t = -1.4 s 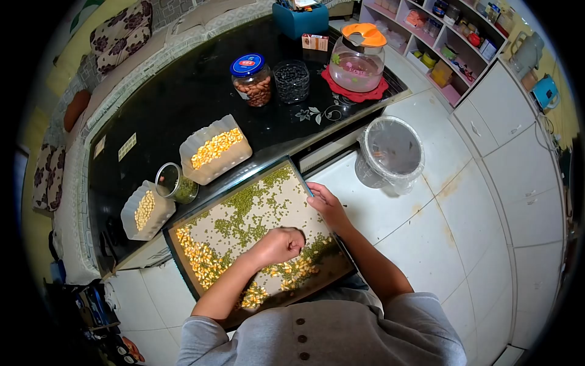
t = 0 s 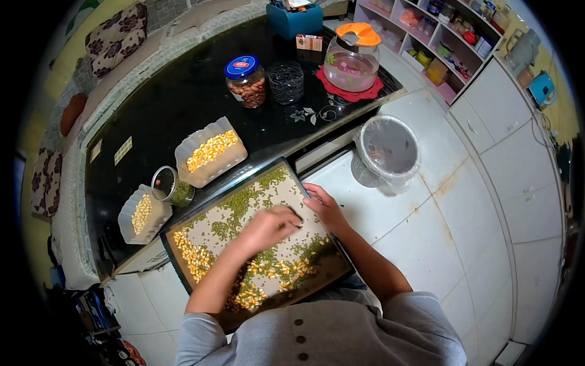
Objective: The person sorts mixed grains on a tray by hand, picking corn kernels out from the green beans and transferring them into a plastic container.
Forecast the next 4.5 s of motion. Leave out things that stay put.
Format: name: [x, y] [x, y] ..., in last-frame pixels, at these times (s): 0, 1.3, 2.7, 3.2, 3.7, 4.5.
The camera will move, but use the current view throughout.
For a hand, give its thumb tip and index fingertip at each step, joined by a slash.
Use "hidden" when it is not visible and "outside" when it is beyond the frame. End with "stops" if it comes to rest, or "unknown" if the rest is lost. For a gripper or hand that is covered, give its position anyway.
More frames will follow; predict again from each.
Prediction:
left hand: [296, 231]/[299, 224] [314, 250]/[317, 246] [217, 154]/[219, 153] [299, 249]/[303, 241] [306, 259]/[303, 256] [327, 262]/[333, 259]

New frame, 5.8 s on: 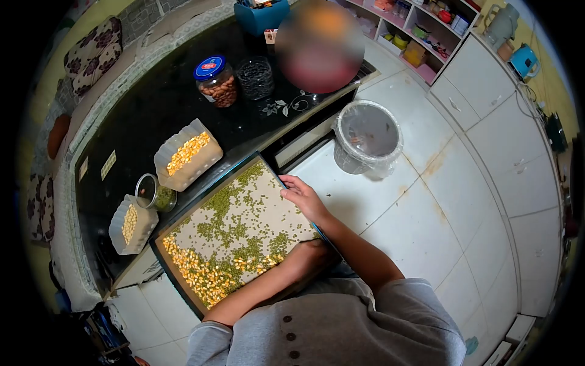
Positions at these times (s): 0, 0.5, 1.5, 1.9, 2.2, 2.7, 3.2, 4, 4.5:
pinch of yellow corn kernels: hidden hidden hidden hidden hidden hidden hidden [267, 261] [242, 231]
left hand: [328, 258]/[331, 253] [322, 257]/[326, 251] [190, 153]/[190, 153] [204, 177]/[206, 170] [276, 258]/[281, 250] [273, 263]/[274, 259] [259, 258]/[262, 256] [267, 264]/[267, 258] [235, 233]/[236, 230]

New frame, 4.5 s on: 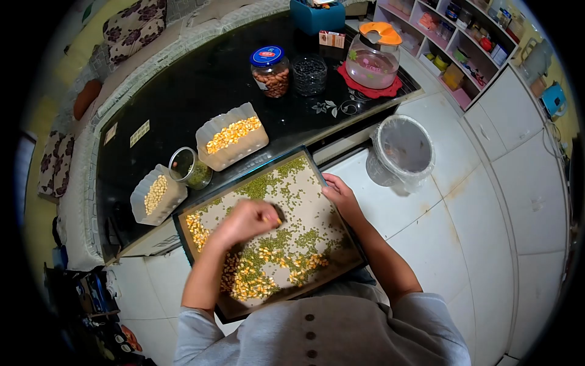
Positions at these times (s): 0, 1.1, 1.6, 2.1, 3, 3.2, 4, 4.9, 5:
pinch of yellow corn kernels: hidden [298, 265] [298, 256] [293, 261] [235, 136] hidden hidden hidden hidden
left hand: [270, 221]/[272, 219] [295, 267]/[298, 263] [298, 262]/[300, 255] [292, 261]/[293, 257] [242, 142]/[241, 137] [291, 227]/[293, 221] [300, 255]/[304, 251] [304, 253]/[306, 249] [305, 255]/[306, 251]

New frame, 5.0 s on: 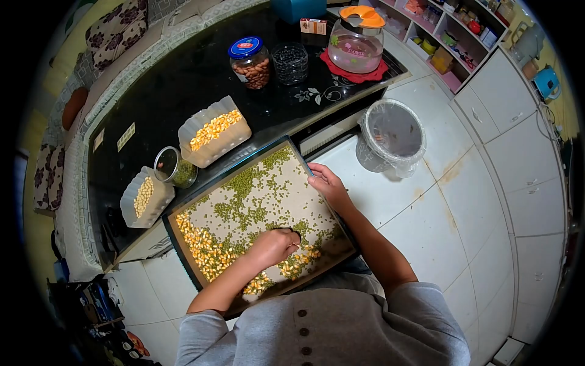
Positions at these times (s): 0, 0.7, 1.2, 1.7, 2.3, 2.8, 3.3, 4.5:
left hand: [296, 247]/[296, 243] [215, 125]/[213, 124] [305, 248]/[310, 238] [302, 249]/[302, 247] [299, 249]/[304, 246] [304, 251]/[303, 249] [313, 240]/[312, 237] [210, 115]/[206, 112]

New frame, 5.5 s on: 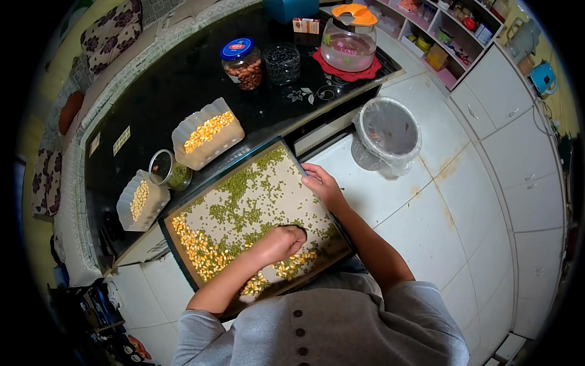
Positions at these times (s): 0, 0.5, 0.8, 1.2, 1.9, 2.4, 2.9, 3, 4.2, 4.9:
left hand: [302, 249]/[302, 244] [294, 258]/[295, 253] [292, 257]/[293, 254] [228, 166]/[228, 165] [284, 262]/[287, 254] [285, 259]/[286, 254] [292, 255]/[297, 254] [299, 254]/[305, 250] [252, 193]/[257, 191] [295, 241]/[301, 229]

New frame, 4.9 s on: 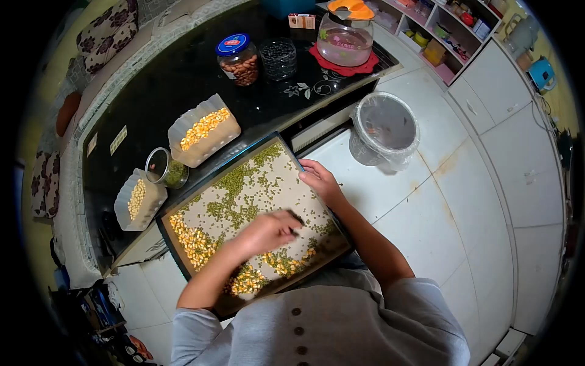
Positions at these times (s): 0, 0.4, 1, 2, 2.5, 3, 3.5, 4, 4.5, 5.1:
pinch of yellow corn kernels: hidden hidden hidden hidden [310, 261] [307, 253] [311, 247] hidden hidden hidden
left hand: [293, 237]/[299, 225] [306, 261]/[312, 253] [303, 252]/[306, 248] [283, 220]/[288, 211] [308, 264]/[315, 258] [304, 254]/[308, 252] [307, 256]/[308, 255] [309, 250]/[307, 249] [212, 136]/[210, 134] [286, 262]/[289, 252]

